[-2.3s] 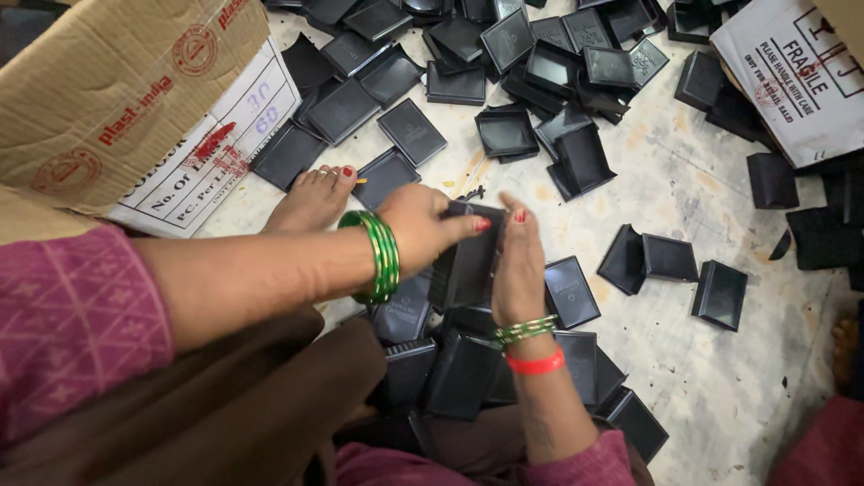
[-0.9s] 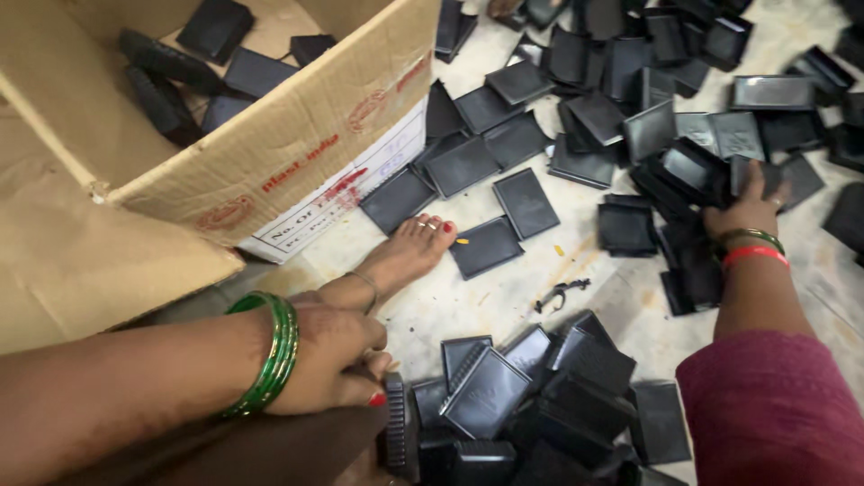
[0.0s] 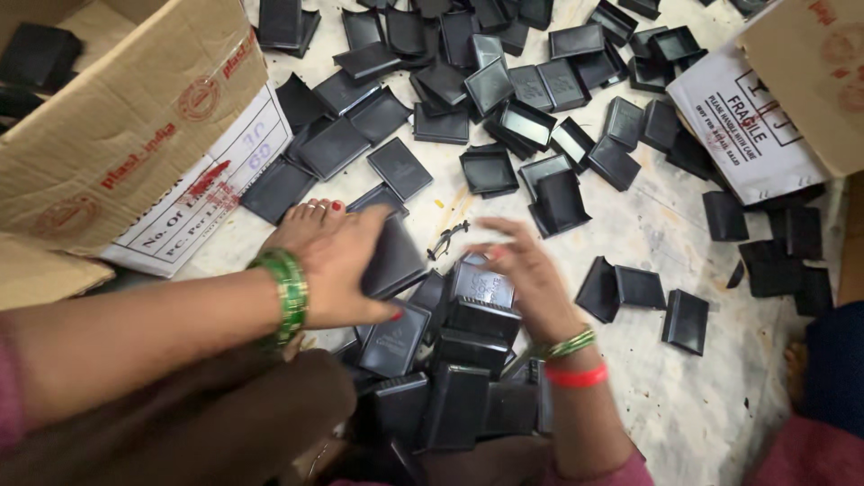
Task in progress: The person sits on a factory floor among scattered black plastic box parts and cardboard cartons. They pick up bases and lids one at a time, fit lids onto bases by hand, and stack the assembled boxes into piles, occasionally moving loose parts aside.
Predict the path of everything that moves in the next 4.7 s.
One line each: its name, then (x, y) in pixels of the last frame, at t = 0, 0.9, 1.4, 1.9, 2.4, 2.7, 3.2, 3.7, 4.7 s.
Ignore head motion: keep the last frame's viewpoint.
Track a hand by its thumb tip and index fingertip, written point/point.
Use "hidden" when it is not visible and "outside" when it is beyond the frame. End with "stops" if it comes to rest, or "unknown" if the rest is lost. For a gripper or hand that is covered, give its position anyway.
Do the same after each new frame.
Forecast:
black plastic lid: (391, 257) (271, 246) (273, 253) (290, 289) (384, 314) (448, 241) (480, 270) (475, 270) (433, 421)
black ribbed plastic base: hidden (571, 119) (570, 142) (585, 131) (576, 245) (583, 280) (539, 289) (493, 297) hidden
black ribbed plastic base: hidden hidden hidden hidden (550, 251) (533, 252) stops
glossy black box with logo: hidden (539, 117) (541, 141) (548, 141) (557, 140) stops
left hand: (385, 316)/(370, 218) (282, 363)/(303, 193) (284, 376)/(313, 188) (297, 382)/(319, 253) (377, 383)/(406, 275) (466, 300)/(455, 202) (509, 312)/(490, 268) (508, 322)/(457, 259) (413, 409)/(414, 349)
right hand: (496, 255)/(484, 232) (516, 133)/(536, 126) (526, 146)/(566, 114) (563, 136)/(610, 105) (548, 240)/(600, 220) (560, 256)/(600, 231) (575, 290)/(559, 245) (526, 278)/(507, 233) (504, 258)/(552, 223)

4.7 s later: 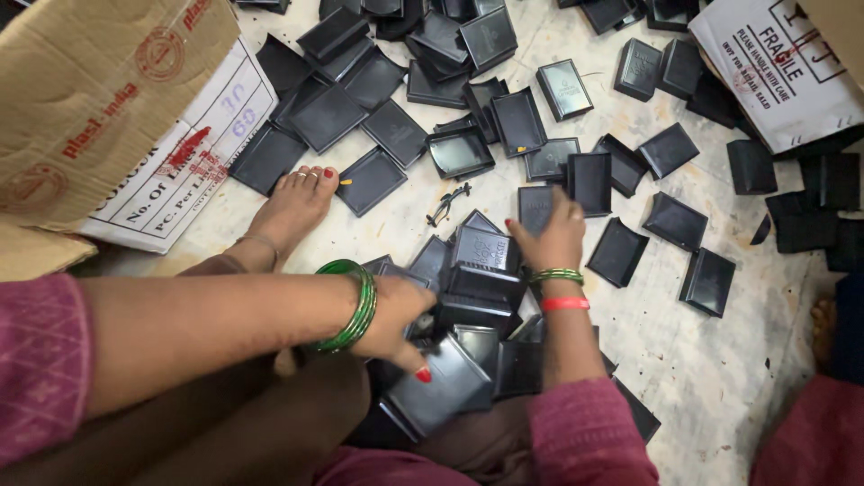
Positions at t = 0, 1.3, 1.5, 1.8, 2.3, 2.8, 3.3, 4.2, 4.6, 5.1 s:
black ribbed plastic base: (537, 209) (478, 216) (478, 206) (482, 199) (462, 208) (464, 177) (472, 199) (438, 298) (480, 408) (478, 426)
black plastic lid: (402, 286) (454, 223) (453, 214) (455, 205) (438, 203) hidden hidden hidden hidden hidden
left hand: (417, 376)/(417, 317) (470, 239)/(459, 201) (469, 220)/(453, 176) (471, 199)/(453, 173) (472, 225)/(448, 181) (454, 209)/(452, 180) (453, 235)/(434, 209) (451, 290)/(434, 257) (401, 326)/(405, 281) (350, 332)/(357, 285)
right hand: (510, 222)/(560, 183) (474, 244)/(481, 173) (491, 228)/(488, 168) (504, 225)/(495, 168) (479, 228)/(476, 172) (485, 228)/(481, 181) (482, 235)/(485, 197) (490, 276)/(479, 238) (518, 370)/(509, 347) (668, 258)/(750, 258)

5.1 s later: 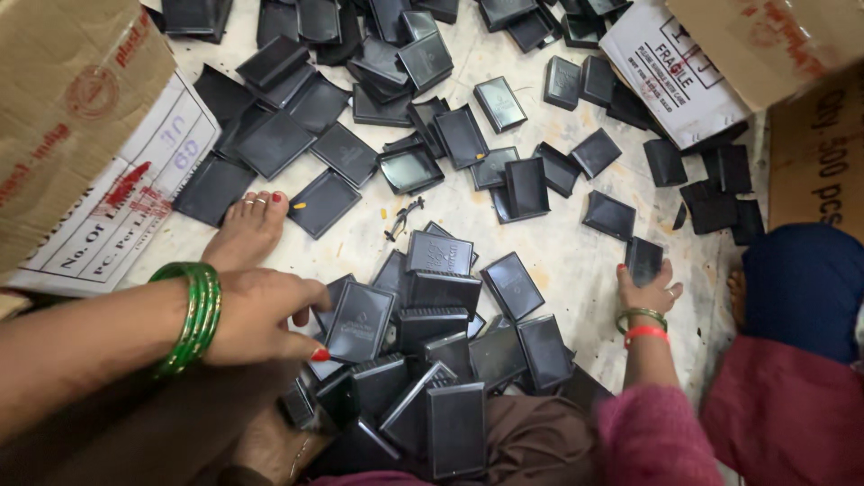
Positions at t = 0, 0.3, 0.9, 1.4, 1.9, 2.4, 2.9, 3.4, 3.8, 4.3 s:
black plastic box with logo: (644, 261) (607, 261) (596, 268) stops
black curved plastic lid: (666, 162) (666, 162) (666, 162) (666, 162) (666, 162) (666, 162) (666, 162) (647, 175) (653, 246) (460, 239)
black plastic box part: (709, 207) (709, 207) (709, 207) (709, 207) (701, 210) (674, 241) (627, 293) stops
left hand: (320, 356)/(322, 308) (317, 356)/(318, 310) (251, 290)/(256, 246) (266, 299)/(261, 287) (241, 219)/(244, 220) (247, 211)/(248, 230) (256, 229)/(259, 226) (256, 221)/(256, 234) (264, 391)/(258, 342) (483, 272)/(474, 150)
right hand: (610, 250)/(676, 243) (606, 264)/(641, 236) outside (620, 359)/(659, 351) (659, 218)/(725, 203) (660, 256)/(677, 241) (668, 237)/(690, 237) (618, 199)/(639, 193) (695, 258)/(672, 236) (503, 233)/(456, 224)

